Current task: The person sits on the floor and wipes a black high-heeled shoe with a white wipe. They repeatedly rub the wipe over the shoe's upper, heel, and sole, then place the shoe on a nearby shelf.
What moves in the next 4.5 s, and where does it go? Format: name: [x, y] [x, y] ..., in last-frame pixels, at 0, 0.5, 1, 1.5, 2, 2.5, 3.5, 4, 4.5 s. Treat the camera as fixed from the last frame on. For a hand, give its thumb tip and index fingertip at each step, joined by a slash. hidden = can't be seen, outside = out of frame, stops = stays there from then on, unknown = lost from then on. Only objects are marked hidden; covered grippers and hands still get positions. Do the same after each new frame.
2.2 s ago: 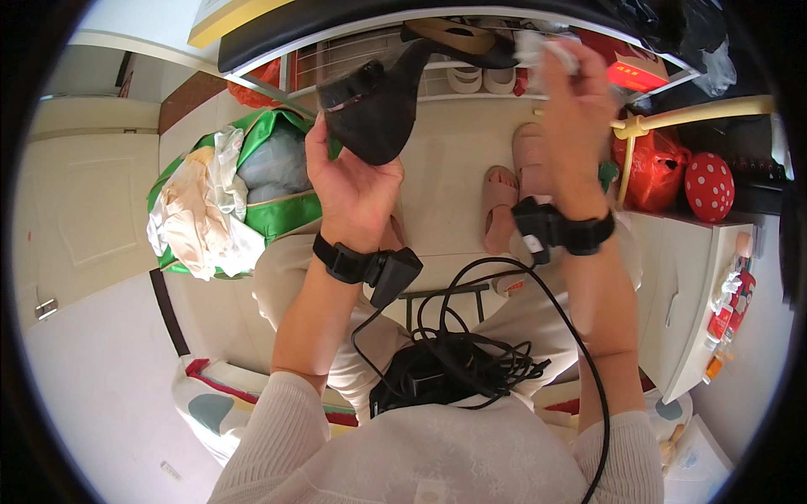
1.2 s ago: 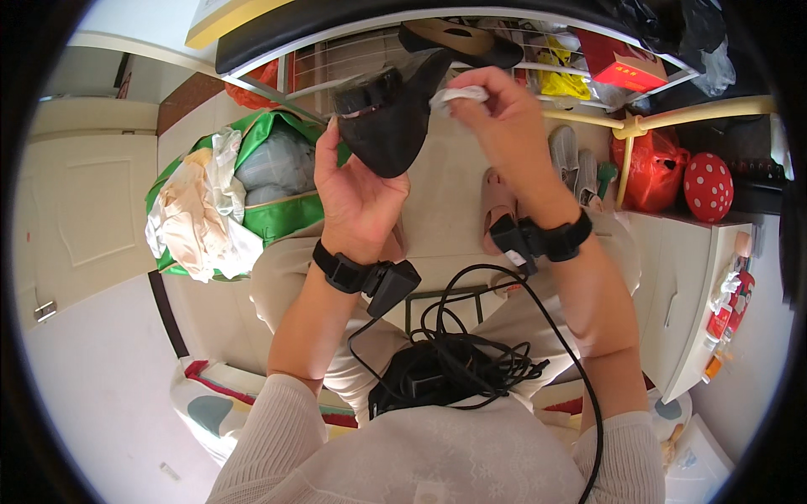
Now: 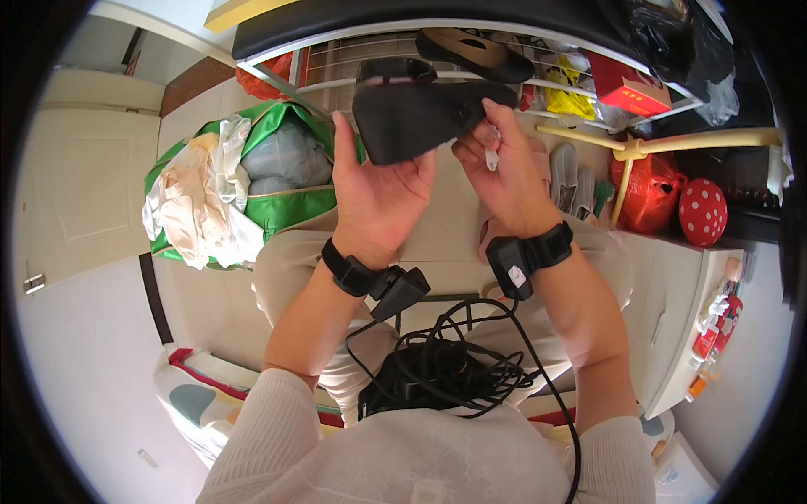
black high-heeled shoe: [419, 113] [432, 119] [383, 119] [378, 123] [388, 124] [375, 123] [384, 125] [396, 124] [382, 121]
small crumpled white wipe: [492, 151] [487, 171] [531, 134] [475, 145] [465, 147] [495, 143] [483, 141] [491, 132] [491, 143]
left hand: [342, 113]/[396, 104] [403, 126]/[433, 135] [395, 127]/[413, 129] [405, 132]/[420, 137] [419, 141]/[425, 151] [392, 129]/[407, 130] [413, 140]/[419, 128] [415, 137]/[430, 133] [401, 132]/[415, 128]
right hand: [486, 101]/[496, 125] [480, 118]/[488, 143] [488, 130]/[491, 127] [442, 137]/[443, 127] [446, 138]/[453, 131] [462, 136]/[465, 130] [448, 137]/[451, 128] [462, 128]/[467, 121] [450, 137]/[458, 131]

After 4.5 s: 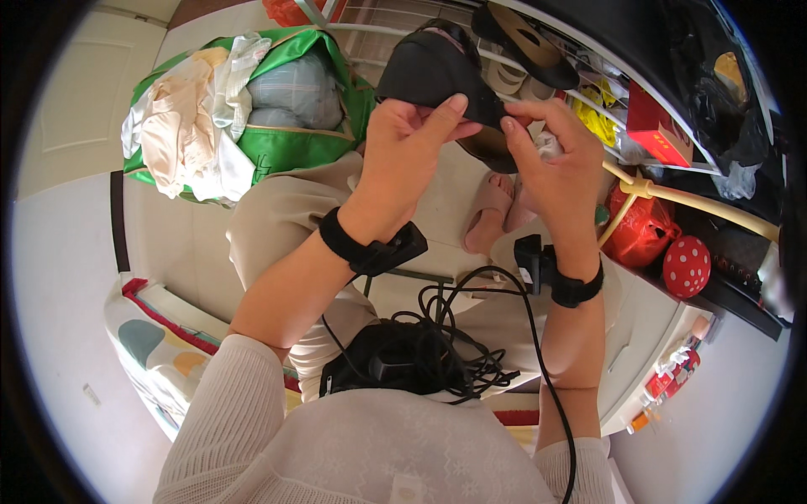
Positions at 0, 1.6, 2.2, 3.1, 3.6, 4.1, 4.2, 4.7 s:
black high-heeled shoe: [441, 81] [451, 99] [398, 74] [443, 115] [458, 125] [445, 163] [444, 173] [417, 194]
small crumpled white wipe: [547, 144] hidden [513, 153] hidden hidden hidden hidden [665, 361]
left hand: [461, 100]/[472, 101] [464, 95]/[470, 109] [407, 68]/[401, 52] [415, 76]/[434, 77] [440, 79]/[464, 88] [438, 125]/[452, 134] [428, 136]/[443, 143] [399, 165]/[417, 170]
right hand: [507, 123]/[516, 120] [570, 106]/[569, 113] [509, 171]/[508, 143] [511, 174]/[508, 154] [564, 165]/[567, 160] [642, 222]/[639, 217] [644, 227]/[642, 221] [666, 349]/[671, 352]

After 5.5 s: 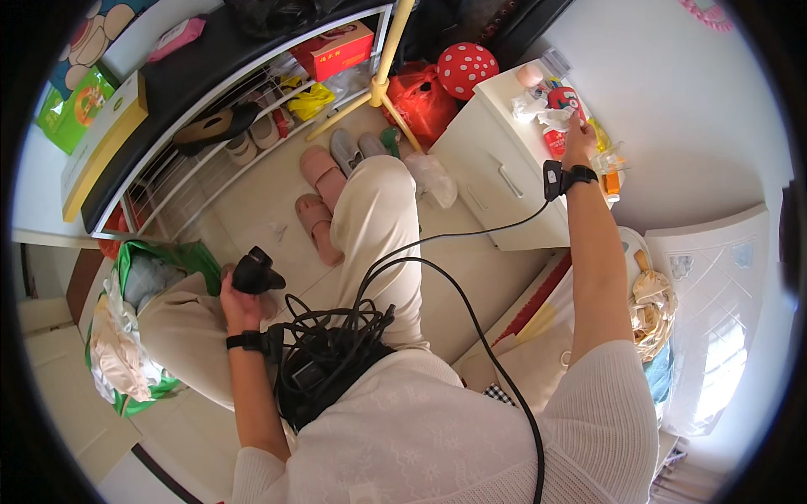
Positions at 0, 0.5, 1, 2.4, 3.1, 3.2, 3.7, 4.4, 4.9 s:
black high-heeled shoe: [256, 273] [251, 274] [217, 242] [179, 218] [179, 225] [181, 223] [177, 220] [201, 230] [191, 227]
larger white wipe: [555, 118] [562, 95] [357, 88] [175, 177] [172, 180] [176, 175] [187, 194] [188, 193] [184, 202]
left hand: [228, 273]/[240, 264] [225, 274]/[236, 266] [189, 227]/[184, 218] [164, 190]/[179, 182] [174, 192]/[183, 188] [179, 195]/[184, 193] [170, 201]/[177, 200] [155, 207]/[184, 199] [144, 206]/[178, 194]
right hand: [572, 110]/[569, 122] [578, 85]/[575, 88] [369, 85]/[359, 74] [186, 154]/[190, 153] [184, 169]/[185, 153] [191, 170]/[188, 161] [203, 164]/[201, 173] [194, 202]/[188, 191] [194, 209]/[191, 202]

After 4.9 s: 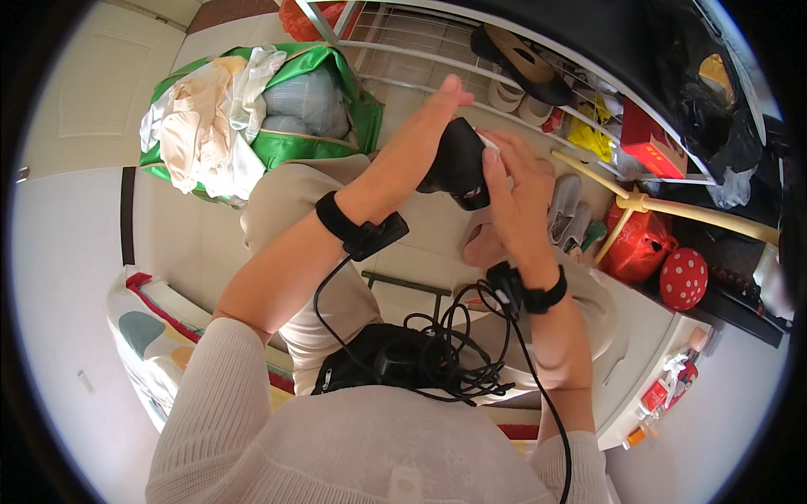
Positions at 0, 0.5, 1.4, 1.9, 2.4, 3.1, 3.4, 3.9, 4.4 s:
black high-heeled shoe: [456, 164] [467, 162] [451, 173] [466, 186] [491, 186] [494, 172] [482, 174] [485, 187] [478, 191]
larger white wipe: [489, 144] [501, 153] [488, 153] [517, 201] [528, 185] [550, 132] [533, 130] [545, 132] [504, 160]
left hand: [444, 81]/[469, 102] [492, 162]/[486, 101] [457, 169]/[478, 87] [451, 176]/[479, 103] [486, 197]/[480, 176] [494, 168]/[498, 158] [485, 176]/[489, 167] [483, 181]/[485, 174] [488, 182]/[495, 168]
right hand: [484, 157]/[480, 137] [508, 148]/[506, 133] [485, 157]/[485, 139] [511, 199]/[507, 171] [525, 180]/[527, 160] [545, 145]/[546, 122] [533, 156]/[527, 125] [547, 158]/[539, 121] [519, 179]/[508, 145]

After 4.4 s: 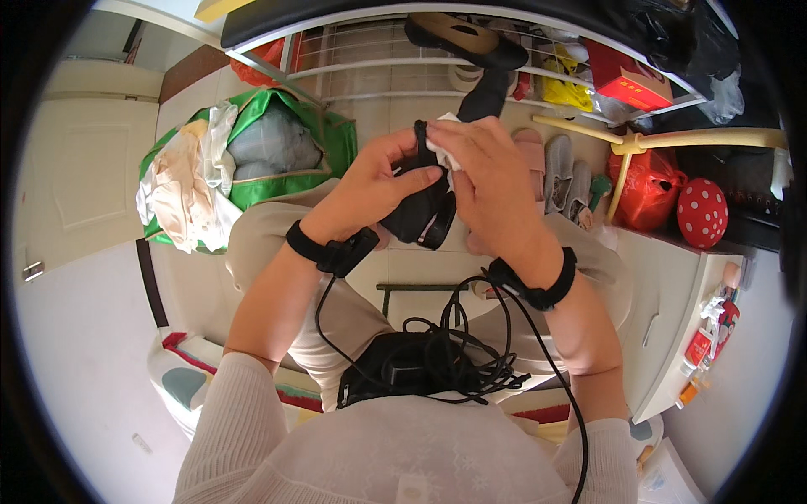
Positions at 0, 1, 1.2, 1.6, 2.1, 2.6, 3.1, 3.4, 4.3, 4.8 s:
black high-heeled shoe: [431, 183] [420, 205] [424, 200] [445, 184] [463, 155] [430, 126] [388, 69] [397, 74] [395, 127] [378, 170]
larger white wipe: [445, 144] [448, 183] [457, 183] [506, 152] [427, 212] [415, 238] [428, 235] [491, 163] [487, 94] [431, 128]
left hand: [438, 171]/[444, 154] [433, 199]/[439, 184] [435, 199]/[432, 187] [421, 198]/[419, 187] [413, 209]/[436, 183] [367, 111]/[414, 99] [284, 69]/[381, 32] [330, 55]/[405, 75] [416, 158]/[454, 132] [467, 200]/[485, 167]
right hand: [471, 158]/[442, 127] [460, 190]/[449, 173] [478, 190]/[464, 174] [508, 152]/[500, 137] [415, 220]/[408, 200] [412, 244]/[397, 223] [434, 237]/[414, 223] [501, 164]/[491, 147] [494, 95]/[490, 75] [436, 138]/[435, 121]

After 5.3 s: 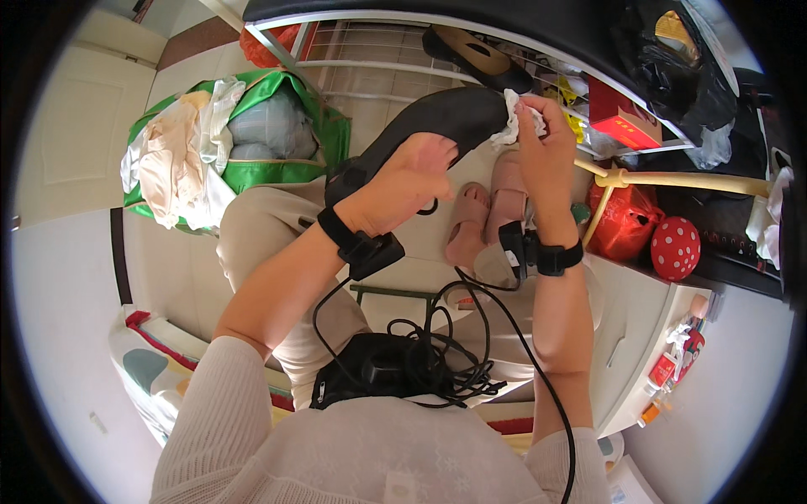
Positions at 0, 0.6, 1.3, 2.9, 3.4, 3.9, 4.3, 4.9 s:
black high-heeled shoe: [422, 129] [439, 116] [442, 95] [443, 170] [469, 173] [479, 169] [449, 151] [462, 147]
larger white wipe: [517, 118] [511, 103] [447, 129] [511, 152] [497, 138] [568, 119] [481, 189] [545, 158]
left hand: [445, 189]/[456, 145] [405, 154]/[414, 153] [382, 84]/[461, 112] [471, 212]/[464, 177] [456, 268]/[470, 210] [456, 269]/[479, 215] [448, 245]/[461, 174] [452, 242]/[469, 170]
right hand: [511, 110]/[515, 106] [494, 114]/[499, 88] [456, 152]/[437, 121] [530, 152]/[517, 126] [497, 146]/[492, 125] [562, 125]/[564, 105] [481, 185]/[471, 166] [544, 157]/[534, 135]

